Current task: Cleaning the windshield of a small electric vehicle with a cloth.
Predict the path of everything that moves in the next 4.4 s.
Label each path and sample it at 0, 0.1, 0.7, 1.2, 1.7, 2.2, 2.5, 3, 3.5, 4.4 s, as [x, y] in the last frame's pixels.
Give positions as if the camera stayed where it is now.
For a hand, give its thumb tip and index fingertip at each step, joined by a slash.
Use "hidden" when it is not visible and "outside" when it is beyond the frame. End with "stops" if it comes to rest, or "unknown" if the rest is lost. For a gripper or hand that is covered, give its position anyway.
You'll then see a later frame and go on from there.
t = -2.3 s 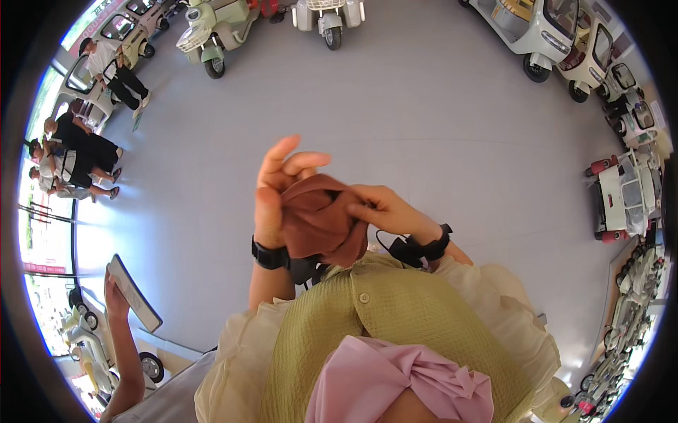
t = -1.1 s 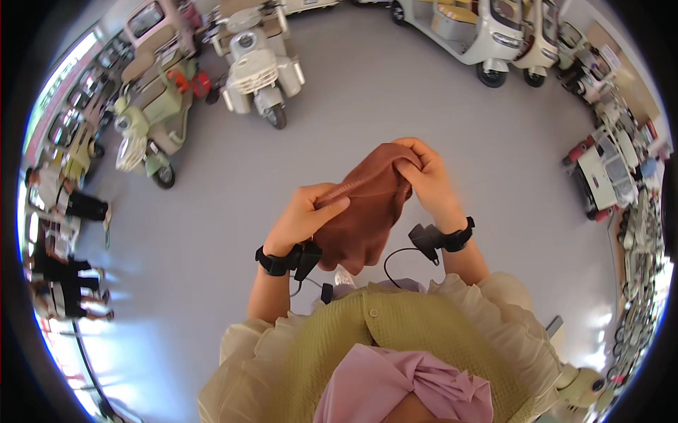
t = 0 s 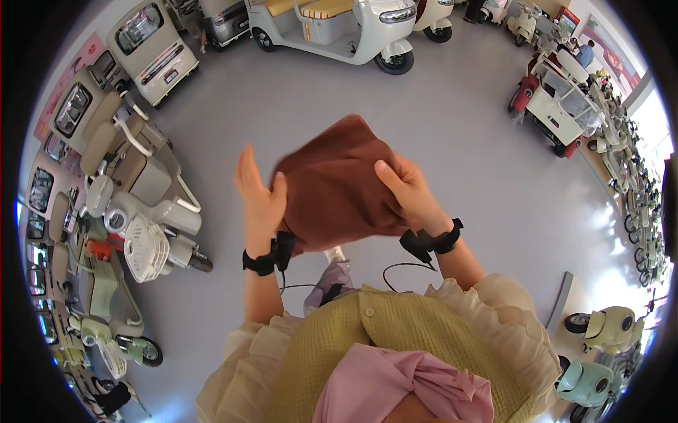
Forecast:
rust-brown cleaning cloth: [337, 187] [344, 172] [353, 48] [364, 15] outside outside outside outside outside outside
left hand: [280, 170]/[260, 148] [333, 154]/[321, 115] [345, 12]/[346, 15] [336, 1]/outside outside outside outside outside outside outside
right hand: [376, 173]/[365, 175] [338, 139]/[342, 147] [389, 70]/[393, 72] [397, 8]/[400, 11] outside outside outside outside [392, 1]/outside [422, 25]/[423, 25]

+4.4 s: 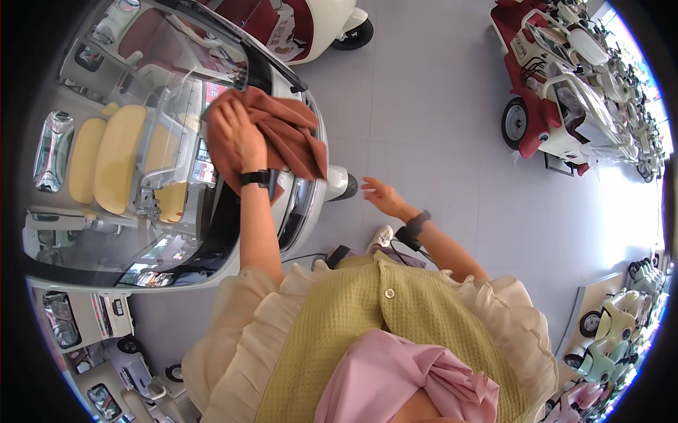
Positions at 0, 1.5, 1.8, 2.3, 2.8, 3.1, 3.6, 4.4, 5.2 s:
rust-brown cleaning cloth: [267, 137] [239, 122] [199, 111] [234, 132] [163, 126] [136, 155] [188, 192] [128, 183] [96, 179]
left hand: [248, 119]/[236, 100] [227, 135]/[199, 125] [170, 130]/[143, 136] [226, 157]/[212, 168] [148, 165]/[145, 178] [96, 208]/[83, 234] [164, 239]/[153, 271] [126, 232]/[110, 271] [54, 240]/[39, 271]
right hand: [365, 194]/[364, 178] [250, 102]/[243, 81] [201, 87]/[184, 63] [227, 125]/[201, 117] [147, 102]/[126, 97] [100, 123]/[85, 110] [181, 168]/[167, 164] [97, 150]/[80, 146] unknown

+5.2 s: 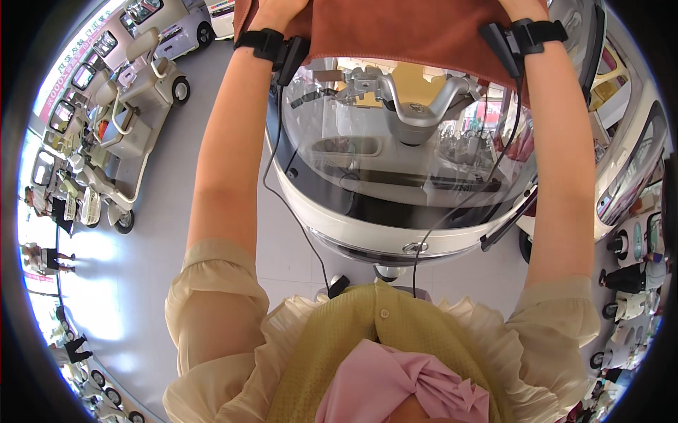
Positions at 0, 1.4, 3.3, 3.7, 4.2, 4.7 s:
rust-brown cleaning cloth: [392, 26] [415, 172] [388, 241] [386, 148] [376, 189] [356, 87]
left hand: outside [365, 163]/[361, 126] [361, 239]/[359, 219] [322, 130]/[308, 120] [336, 190]/[316, 169] [309, 69]/[305, 59]
right hand: outside [472, 161]/[481, 155] [407, 242]/[412, 230] [425, 124]/[436, 108] [382, 187]/[376, 177] [352, 23]/outside

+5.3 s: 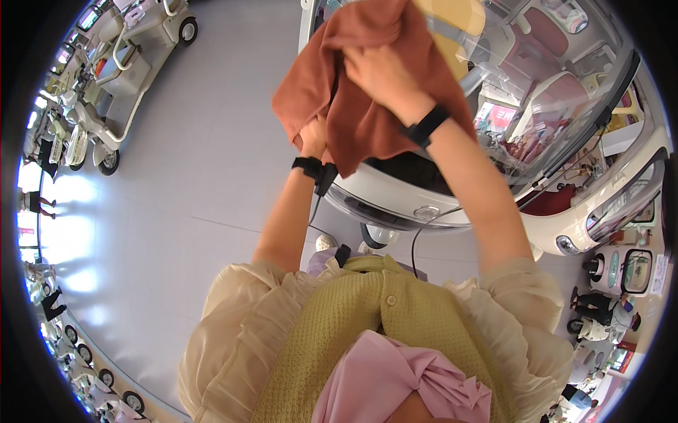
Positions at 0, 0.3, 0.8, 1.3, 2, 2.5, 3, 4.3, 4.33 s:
rust-brown cleaning cloth: [362, 93] [355, 154] [434, 90] [421, 163] [480, 129] [459, 156] [496, 70] [493, 30] [493, 32]
left hand: [322, 107]/[318, 102] [336, 156]/[328, 141] [396, 81]/[387, 60] [405, 161]/[406, 144] [485, 120]/[486, 103] [467, 155]/[469, 141] [499, 11]/outside unknown
right hand: [348, 66]/[343, 53] [337, 149]/[329, 136] [487, 82]/[491, 73] [453, 160]/[457, 156] [538, 136]/[553, 135] [513, 173]/[519, 172] [561, 79]/[577, 76] unknown

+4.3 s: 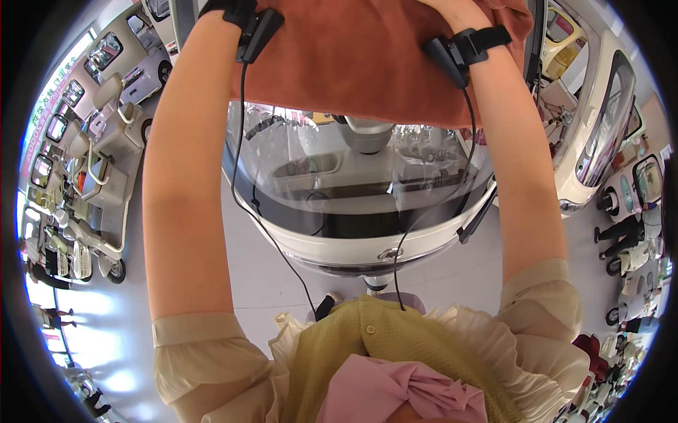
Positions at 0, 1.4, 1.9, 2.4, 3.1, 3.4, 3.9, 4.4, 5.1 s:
rust-brown cleaning cloth: [366, 55] [318, 108] [312, 165] [329, 228] [389, 189] [387, 239] [399, 205] [389, 241] [409, 208]
left hand: outside [241, 59]/[208, 51] [256, 149]/[235, 143] [306, 211]/[285, 191] [385, 180]/[374, 161] [371, 239]/[366, 226] [396, 190]/[388, 172] [382, 237]/[378, 223] [404, 192]/[399, 176]
right hand: outside [326, 7]/outside [318, 114]/[302, 86] [368, 213]/[353, 203] [442, 157]/[449, 136] [414, 228]/[429, 210] [454, 188]/[465, 174] [419, 233]/[442, 216] [453, 175]/[473, 156]

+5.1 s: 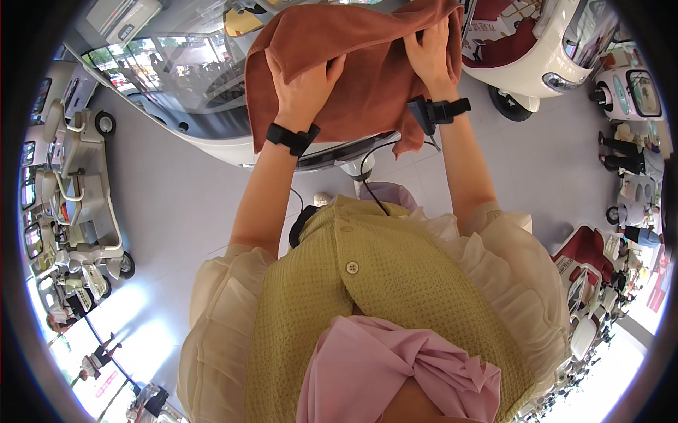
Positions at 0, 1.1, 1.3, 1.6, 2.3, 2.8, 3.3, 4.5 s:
rust-brown cleaning cloth: [355, 74] [264, 75] [268, 101] [298, 146] [254, 122] [318, 159] [274, 84] [259, 33]
left hand: [341, 56]/[328, 39] [216, 93]/[208, 89] [236, 118]/[229, 118] [264, 158]/[260, 152] [217, 135]/[209, 130] [301, 182]/[302, 174] [248, 88]/[223, 89] [202, 27]/[177, 24]
right hand: [404, 30]/[425, 6] [246, 27]/outside [250, 72]/[238, 44] [288, 144]/[266, 135] [215, 131]/[192, 128] [313, 161]/[290, 159] [309, 45]/[298, 16] outside

